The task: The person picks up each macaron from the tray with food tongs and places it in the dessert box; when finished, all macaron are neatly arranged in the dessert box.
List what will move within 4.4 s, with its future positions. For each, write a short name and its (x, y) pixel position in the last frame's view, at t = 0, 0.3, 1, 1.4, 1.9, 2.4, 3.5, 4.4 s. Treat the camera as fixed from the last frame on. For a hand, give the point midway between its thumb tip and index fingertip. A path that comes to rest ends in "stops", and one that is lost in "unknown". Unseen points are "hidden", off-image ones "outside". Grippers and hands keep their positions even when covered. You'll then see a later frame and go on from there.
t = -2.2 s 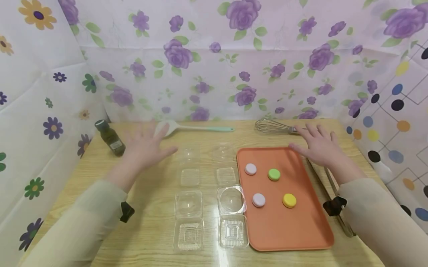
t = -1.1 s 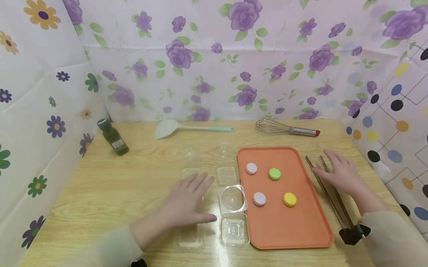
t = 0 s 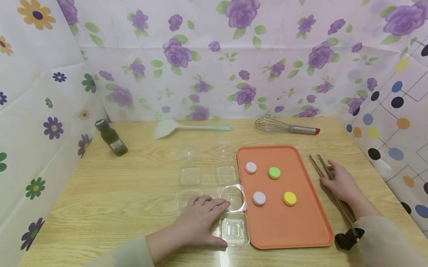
metal food tongs: (336, 193) (337, 190) (334, 186) (334, 194) (333, 202) (337, 202) (302, 205) (282, 212)
yellow macaron: (290, 199) (290, 199) (290, 199) (290, 199) (290, 199) (289, 198) (254, 209) (235, 227)
right hand: (317, 167) (318, 167) (301, 174) (300, 188) (297, 195) (299, 200) (268, 208) (249, 223)

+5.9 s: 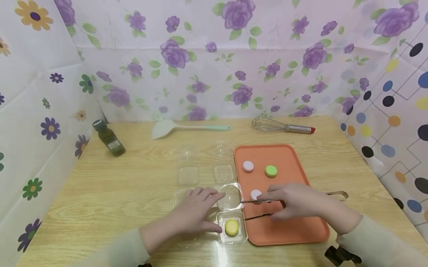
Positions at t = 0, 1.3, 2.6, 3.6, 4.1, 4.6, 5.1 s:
metal food tongs: (294, 202) (301, 193) (269, 168) (262, 165) (264, 166) (286, 164) (306, 167)
lavender macaron: (255, 196) (255, 196) (228, 168) (223, 171) stops
left hand: (221, 208) (218, 166) (218, 168) (218, 168) (217, 168) (212, 163) (191, 165)
right hand: (260, 208) (268, 194) (239, 169) (233, 171) (234, 169) (253, 165) (271, 164)

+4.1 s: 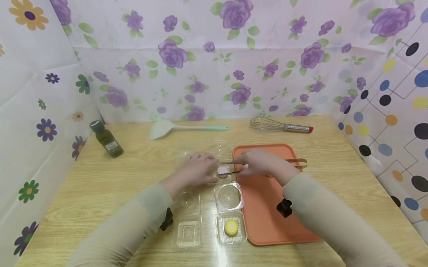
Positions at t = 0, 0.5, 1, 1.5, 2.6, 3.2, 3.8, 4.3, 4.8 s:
metal food tongs: (263, 165) (285, 164) (305, 166) (313, 170) (311, 170) (288, 162) (264, 158) (244, 158) (230, 161)
green macaron: (270, 172) (270, 172) (270, 172) (270, 172) (267, 164) (244, 159) (222, 159) (203, 162) (190, 168)
left hand: (216, 168) (210, 163) (190, 165) (182, 168) stops
right hand: (233, 169) (252, 165) (270, 164) (278, 167) (276, 168) (254, 162) (232, 159) (214, 162) (202, 168)

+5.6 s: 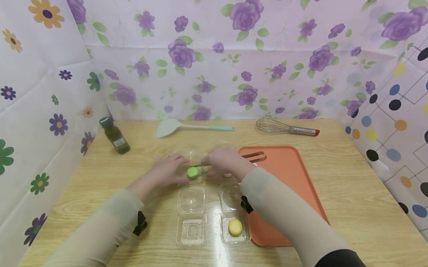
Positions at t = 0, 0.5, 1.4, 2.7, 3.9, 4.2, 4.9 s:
metal food tongs: (229, 163) (230, 164) (252, 165) (292, 170) (294, 170) (292, 170) (274, 173)
lavender macaron: (252, 168) (252, 168) (252, 168) (252, 168) (252, 165) (249, 164) (230, 174)
left hand: (188, 169) (189, 169) (189, 168) (183, 204) (184, 226) (184, 227) (187, 229)
right hand: (203, 170) (203, 170) (224, 165) (262, 167) (263, 168) (260, 167) (243, 175)

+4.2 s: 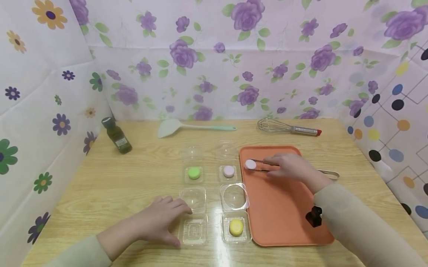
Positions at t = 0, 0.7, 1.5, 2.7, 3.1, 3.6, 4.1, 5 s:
metal food tongs: (293, 170) (276, 173) (248, 195) (237, 205) (239, 205) (252, 198) (272, 188) (322, 178)
lavender macaron: (250, 164) (231, 174) (203, 213) (195, 226) stops
left hand: (185, 227) (188, 229) (187, 227) (187, 227) (187, 227) (187, 226) (188, 219) (196, 206)
right hand: (262, 167) (244, 175) (219, 207) (209, 219) (211, 217) (223, 205) (243, 188) (298, 163)

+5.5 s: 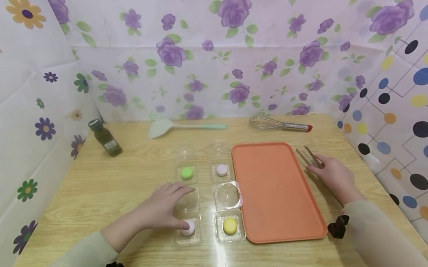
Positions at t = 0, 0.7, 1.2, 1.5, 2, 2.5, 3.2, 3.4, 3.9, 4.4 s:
clear domed dessert box lid: (228, 195) (228, 195) (228, 195) (228, 195) (228, 195) (226, 195) (224, 191) (223, 188) (221, 185) (221, 184)
left hand: (190, 205) (193, 200) (205, 192) (210, 190) (212, 192) (214, 192) (215, 186) stops
right hand: (304, 160) (305, 158) (272, 160) (250, 175) (234, 191) (232, 193) (230, 186) (230, 185) (230, 178) (229, 177)

